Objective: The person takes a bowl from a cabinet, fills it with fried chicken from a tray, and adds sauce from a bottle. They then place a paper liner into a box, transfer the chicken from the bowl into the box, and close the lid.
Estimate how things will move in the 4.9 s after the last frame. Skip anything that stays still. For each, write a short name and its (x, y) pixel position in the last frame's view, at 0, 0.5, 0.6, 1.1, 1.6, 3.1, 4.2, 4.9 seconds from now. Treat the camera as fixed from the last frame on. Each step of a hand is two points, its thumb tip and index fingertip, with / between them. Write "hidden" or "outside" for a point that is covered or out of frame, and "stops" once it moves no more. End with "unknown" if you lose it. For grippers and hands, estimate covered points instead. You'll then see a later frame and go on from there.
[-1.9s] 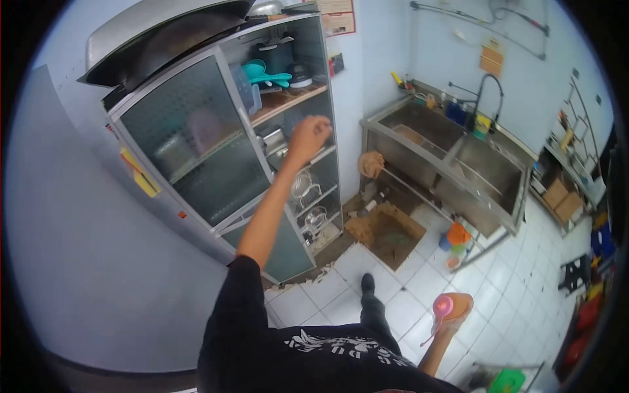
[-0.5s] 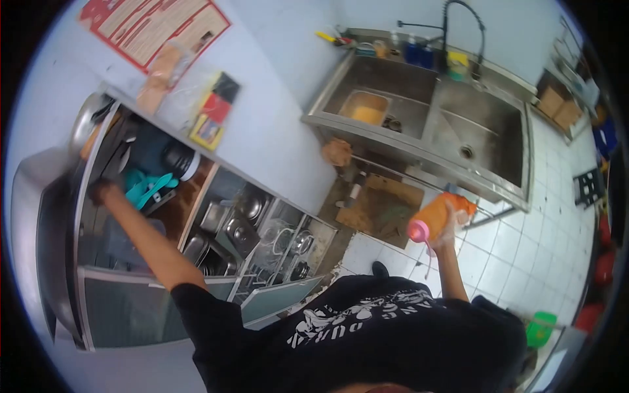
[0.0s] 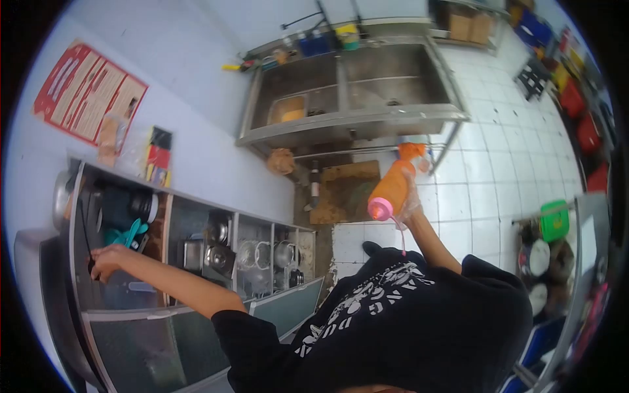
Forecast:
orange sauce squeeze bottle with pink cap: (391, 191) (477, 305) (488, 322) outside outside hidden hidden hidden
black long-handled spoon: (91, 265) (173, 273) (280, 270) (495, 375) (534, 391) hidden hidden hidden
left hand: (91, 272)/(95, 274) (167, 284)/(186, 266) (263, 273)/(283, 272) (496, 376)/(491, 376) (531, 392)/(529, 392) unknown
right hand: (408, 171)/(393, 174) (499, 295)/(487, 290) (508, 317)/(499, 310) outside unknown

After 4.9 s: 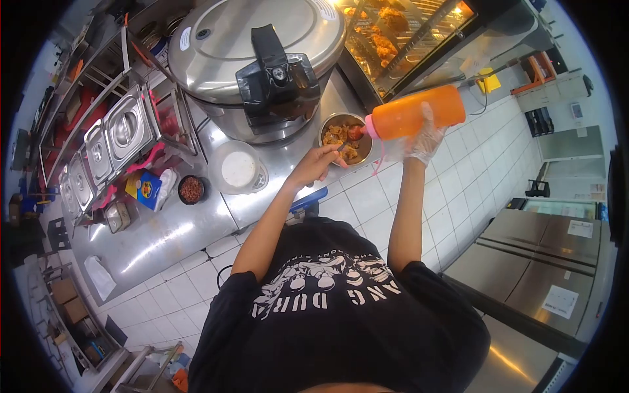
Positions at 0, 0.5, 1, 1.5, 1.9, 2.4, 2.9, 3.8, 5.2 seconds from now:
orange sauce squeeze bottle with pink cap: (415, 113) (428, 135) (420, 121) (395, 99) (398, 94) (406, 100) (431, 123) (425, 129) (423, 133)
black long-handled spoon: (345, 140) (342, 142) (337, 142) (339, 142) (341, 142) (342, 138) (338, 139) (334, 144) (330, 142)
left hand: (336, 154)/(343, 151) (323, 153)/(330, 144) (326, 151)/(330, 146) (330, 151)/(334, 158) (330, 152)/(334, 158) (331, 148)/(336, 154) (328, 154)/(333, 141) (315, 162)/(325, 144) (317, 162)/(323, 145)
right hand: (423, 105)/(439, 99) (441, 129)/(453, 126) (429, 115)/(446, 111) (385, 95)/(413, 85) (389, 88)/(415, 78) (404, 92)/(428, 88) (438, 118)/(457, 117) (432, 125)/(451, 120) (434, 129)/(447, 128)

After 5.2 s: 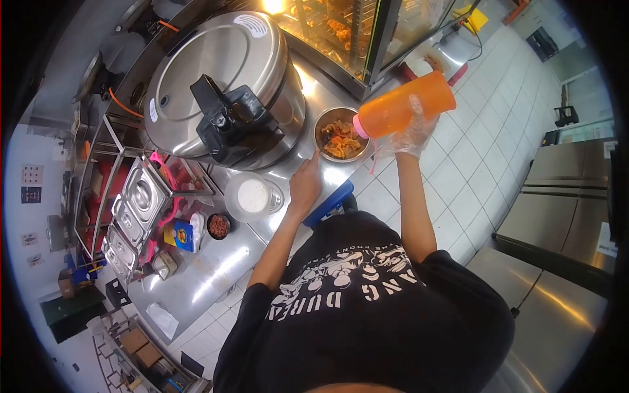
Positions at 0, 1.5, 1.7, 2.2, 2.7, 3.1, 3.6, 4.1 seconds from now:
orange sauce squeeze bottle with pink cap: (404, 106) (377, 136) (364, 135) (354, 147) (359, 148) (366, 140) (368, 137) (360, 157)
left hand: (316, 169)/(317, 151) (346, 181)/(344, 169) (332, 185)/(330, 176) (310, 174)/(303, 161) (314, 175)/(310, 164) (312, 174)/(310, 166) (310, 173)/(309, 167) (309, 190)/(306, 181)
right hand: (412, 98)/(431, 90) (411, 129)/(391, 119) (398, 125)/(378, 117) (387, 134)/(364, 125) (394, 135)/(371, 125) (393, 128)/(379, 118) (390, 131)/(382, 118) (388, 148)/(375, 136)

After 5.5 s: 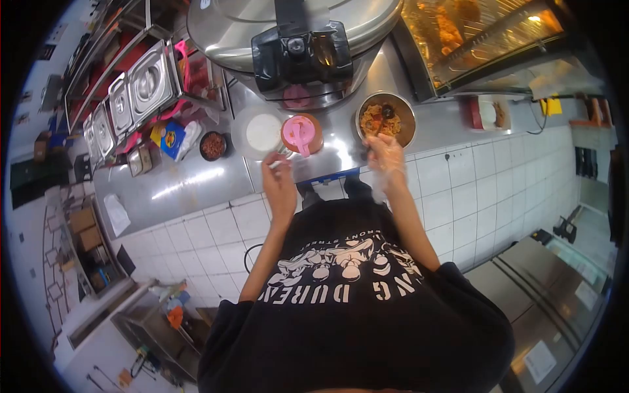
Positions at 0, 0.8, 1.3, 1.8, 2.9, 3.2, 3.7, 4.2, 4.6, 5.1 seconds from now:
black long-handled spoon: (377, 126) (273, 149) stops
left hand: (286, 163)/(279, 151) (259, 194)/(259, 189) (376, 146)/(369, 147) (370, 138)/(367, 139) (366, 136)/(364, 138) stops
right hand: (369, 139)/(373, 139) (290, 169)/(292, 161) (380, 134)/(372, 116) (380, 129)/(378, 111) (367, 129)/(366, 115) (377, 133)/(371, 115) (376, 122)/(374, 106) (379, 122)/(373, 103) (375, 124)/(374, 110) (372, 126)/(367, 111)

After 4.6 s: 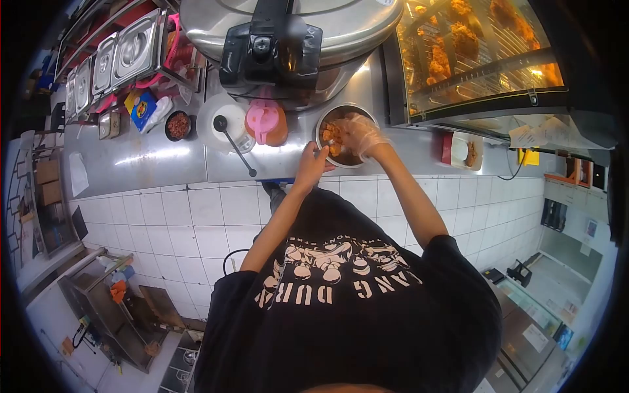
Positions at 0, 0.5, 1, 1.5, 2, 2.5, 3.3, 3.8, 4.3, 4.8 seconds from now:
left hand: (327, 147)/(323, 150) (328, 145)/(325, 151) (327, 148)/(321, 149) (325, 149)/(319, 151) (324, 162)/(318, 159) (330, 163)/(319, 151) (354, 153)/(352, 144) (351, 140)/(344, 139) (360, 136)/(353, 134) (349, 123)/(342, 122)
right hand: (339, 138)/(341, 123) (336, 139)/(334, 123) (343, 143)/(341, 127) (337, 139)/(335, 125) (355, 133)/(356, 131) (341, 133)/(348, 131) (369, 121)/(362, 117) (355, 125)/(349, 121) (358, 142)/(350, 142) (603, 210)/(596, 191)

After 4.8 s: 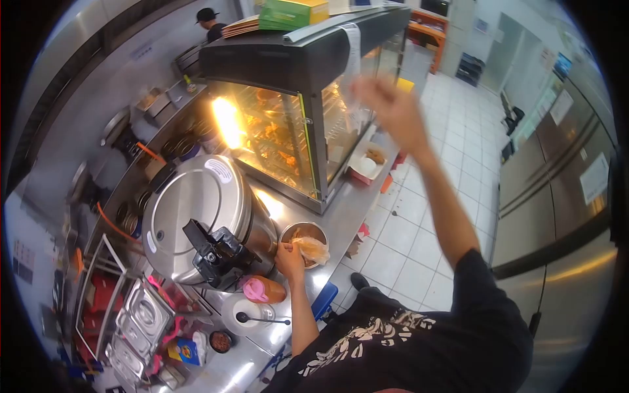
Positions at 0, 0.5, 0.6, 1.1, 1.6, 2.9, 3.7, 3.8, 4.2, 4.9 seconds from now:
paper takeaway box with green and orange print: hidden hidden hidden hidden (286, 331) outside outside stops
left hand: (294, 244)/(291, 248) (293, 240)/(290, 241) (293, 242)/(291, 243) (310, 232)/(301, 233) (286, 368)/(280, 348) outside outside outside outside outside
right hand: (354, 92)/(353, 90) (280, 6)/outside outside (378, 15)/outside (304, 308)/(299, 315) outside outside outside outside outside

